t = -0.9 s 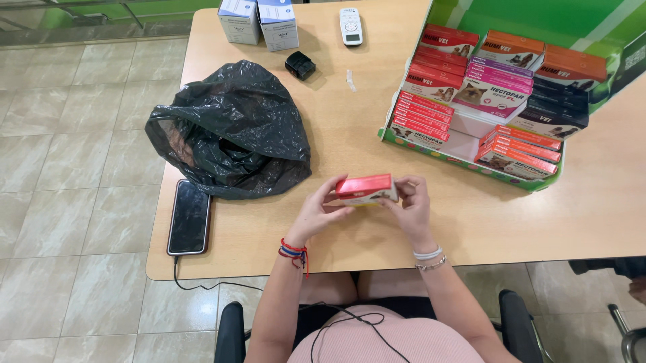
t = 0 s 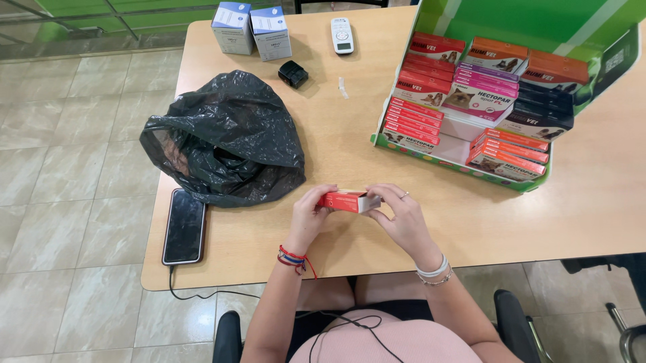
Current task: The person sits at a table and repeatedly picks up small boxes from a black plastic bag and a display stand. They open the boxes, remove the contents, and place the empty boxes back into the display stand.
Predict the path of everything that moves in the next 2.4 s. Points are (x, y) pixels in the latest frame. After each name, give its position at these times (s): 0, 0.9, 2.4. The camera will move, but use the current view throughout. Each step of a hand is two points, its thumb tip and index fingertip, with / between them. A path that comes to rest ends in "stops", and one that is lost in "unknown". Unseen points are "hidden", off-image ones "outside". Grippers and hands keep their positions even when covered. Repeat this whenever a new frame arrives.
small red and white medicine box: (348, 202) (351, 192) (368, 202)
right hand: (365, 211)/(367, 197) (370, 194)/(373, 187) (361, 207)/(359, 189)

